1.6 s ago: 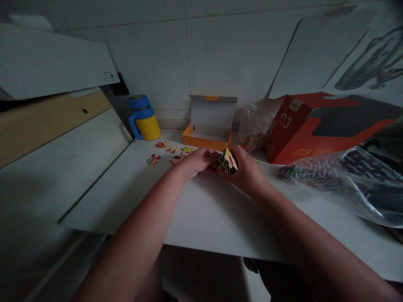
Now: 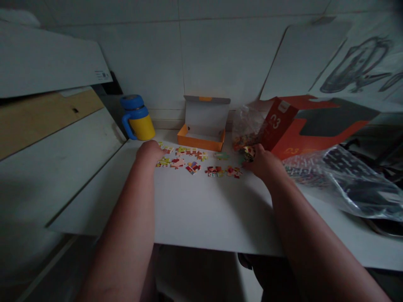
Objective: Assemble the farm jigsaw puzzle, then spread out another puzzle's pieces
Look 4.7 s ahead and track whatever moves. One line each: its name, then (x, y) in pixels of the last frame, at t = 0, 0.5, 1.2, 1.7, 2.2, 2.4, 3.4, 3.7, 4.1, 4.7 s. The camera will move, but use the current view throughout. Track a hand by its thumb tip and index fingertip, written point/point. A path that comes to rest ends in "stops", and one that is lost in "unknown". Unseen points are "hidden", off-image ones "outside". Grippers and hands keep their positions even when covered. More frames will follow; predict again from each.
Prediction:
bunch of jigsaw pieces: (248, 154) (226, 156) (228, 155) (230, 156) (216, 165) (184, 169) (164, 166) (168, 164) (168, 164) (175, 168)
yellow-green jigsaw piece: hidden hidden (214, 156) (166, 158) (142, 175) hidden hidden hidden hidden hidden
left hand: (169, 153)/(161, 152) (214, 158)/(212, 164) (216, 160)/(219, 167) (165, 159)/(165, 164) (137, 172)/(130, 172) (143, 167)/(141, 169) (155, 171)/(156, 176) (155, 177)/(158, 175) (157, 178)/(160, 170) (150, 175)/(147, 172)
right hand: (245, 164)/(252, 151) (217, 166)/(223, 150) (216, 164)/(222, 148) (218, 164)/(226, 150) (204, 174)/(210, 158) (176, 180)/(178, 160) (157, 180)/(162, 159) (161, 173)/(167, 155) (164, 175)/(165, 157) (176, 179)/(172, 161)

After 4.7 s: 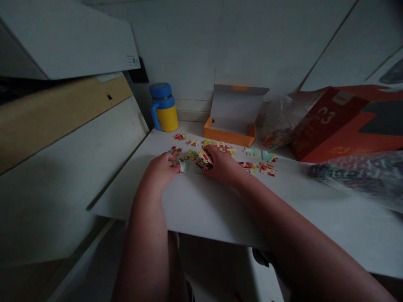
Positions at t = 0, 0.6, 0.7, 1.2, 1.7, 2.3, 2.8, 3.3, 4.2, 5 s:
bunch of jigsaw pieces: (205, 160) (219, 166) (216, 167) (236, 161) (226, 174) (232, 174) (264, 175) (266, 179) (253, 175) (232, 167)
mint jigsaw piece with red spots: hidden hidden hidden hidden hidden (217, 176) (235, 179) stops
left hand: (178, 166)/(175, 163) (205, 173)/(213, 170) (202, 172)/(208, 171) (215, 181)/(218, 171) (211, 181)/(218, 170) (212, 181)/(219, 175) (209, 176)/(214, 174) (266, 178)/(260, 167) (273, 178)/(255, 169) (248, 168)/(227, 156)
right hand: (206, 171)/(201, 153) (213, 182)/(215, 163) (213, 181)/(214, 163) (227, 174)/(230, 155) (226, 185)/(218, 168) (235, 186)/(227, 168) (250, 188)/(253, 168) (253, 188)/(258, 171) (260, 176)/(263, 164) (264, 179)/(267, 176)

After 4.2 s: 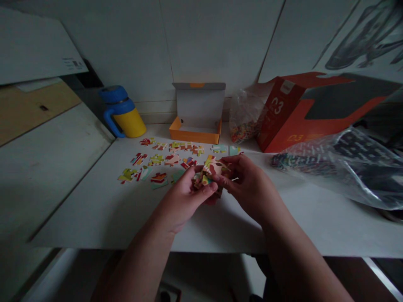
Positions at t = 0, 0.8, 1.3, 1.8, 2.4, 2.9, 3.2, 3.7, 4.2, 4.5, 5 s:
bunch of jigsaw pieces: (207, 178) (187, 172) (189, 171) (201, 176) (202, 180) (205, 178) (207, 177) (204, 181) stops
red and peach jigsaw piece: hidden hidden (233, 174) (245, 184) (248, 184) stops
teal and orange jigsaw piece: hidden (190, 168) (191, 167) (205, 174) (224, 162) (254, 151) (254, 152) (254, 154) stops
peach and dark red jigsaw piece: hidden hidden hidden hidden (204, 176) (207, 175) (210, 175) (244, 153) (254, 167) (253, 168) (252, 169)
pink and brown jigsaw piece: hidden hidden hidden hidden hidden hidden hidden (211, 179) (211, 179) (216, 178) (266, 177)
left hand: (218, 181)/(211, 170) (199, 172)/(186, 159) (199, 173)/(187, 161) (211, 183)/(200, 168) (214, 181)/(206, 172) (213, 182)/(205, 170) (213, 182)/(206, 171) (214, 184)/(207, 175) (214, 184)/(206, 174) (219, 187)/(211, 175) (214, 184)/(207, 173)
right hand: (212, 179)/(219, 164) (226, 178)/(230, 174) (232, 175)/(236, 175) (240, 173)/(244, 173) (227, 161)/(233, 166) (259, 149)/(263, 148) (241, 153)/(244, 158) (244, 156)/(248, 163) (252, 167)/(258, 170) (220, 180)/(223, 180) (268, 174)/(271, 172)

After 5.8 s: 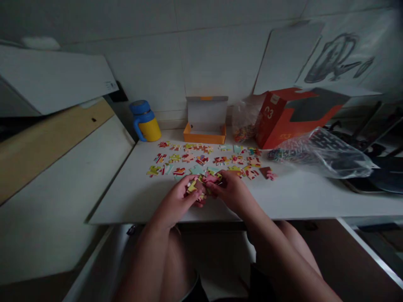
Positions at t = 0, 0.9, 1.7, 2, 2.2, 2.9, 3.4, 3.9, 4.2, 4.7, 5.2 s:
bunch of jigsaw pieces: (196, 187) (110, 227) (125, 211) (141, 208) (151, 205) (179, 201) (195, 201) (234, 189) hidden hidden hidden
pink and lime jigsaw piece: (212, 179) (159, 188) (163, 190) stops
yellow and peach jigsaw piece: hidden (113, 224) (168, 187) (185, 188) stops
lime jigsaw piece with red marks: hidden hidden (131, 206) (151, 203) (164, 198) (206, 187) stops
peach and brown jigsaw piece: hidden hidden hidden hidden hidden (189, 195) (210, 194) (273, 190) hidden hidden hidden
magenta patterned jigsaw piece: hidden hidden hidden hidden hidden hidden hidden (248, 193) (262, 193) (259, 191) (259, 191)
red jigsaw piece with blue spot: hidden hidden hidden hidden hidden hidden (194, 201) (231, 188) (237, 191) (234, 192) (234, 192)
left hand: (205, 190)/(201, 179) (109, 232)/(111, 217) (127, 213)/(126, 203) (145, 207)/(145, 203) (160, 206)/(159, 203) (188, 203)/(186, 199) (207, 202)/(202, 200) (241, 190)/(236, 190) (237, 186)/(236, 184) (240, 232)/(242, 236) (180, 271)/(187, 264)
right hand: (208, 184)/(215, 185) (156, 183)/(161, 187) (158, 189)/(162, 193) (186, 184)/(194, 181) (170, 194)/(176, 194) (192, 199)/(197, 199) (213, 195)/(214, 203) (279, 188)/(284, 188) (270, 193)/(271, 188) (270, 201)/(262, 197) (259, 193)/(255, 184)

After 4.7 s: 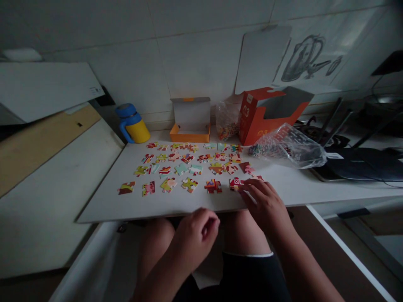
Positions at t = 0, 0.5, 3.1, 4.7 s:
left hand: (214, 222)/(216, 225) (165, 261)/(172, 254) (179, 254)/(182, 253) (182, 238)/(186, 226)
right hand: (242, 192)/(237, 190) (233, 186)/(232, 178) unknown

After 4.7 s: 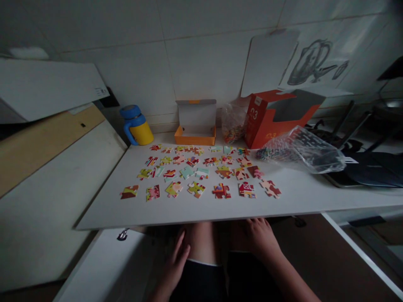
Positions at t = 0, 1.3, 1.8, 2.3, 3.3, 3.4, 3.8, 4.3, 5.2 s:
plain mint jigsaw piece: (187, 172) (187, 172) (187, 172) (187, 172) (192, 175) (191, 175) (188, 178) (186, 180) (191, 180)
left hand: (187, 248)/(190, 234) (195, 196)/(194, 193) (196, 197)/(197, 196) (196, 198)/(197, 197) (187, 179)/(186, 178) (188, 181)/(185, 180) (189, 184)/(192, 176) (188, 186)/(190, 176) (194, 185)/(197, 183)
right hand: (241, 225)/(240, 220) (203, 178)/(206, 170) (204, 174)/(206, 170) (204, 182)/(202, 174) (205, 185)/(205, 178) stops

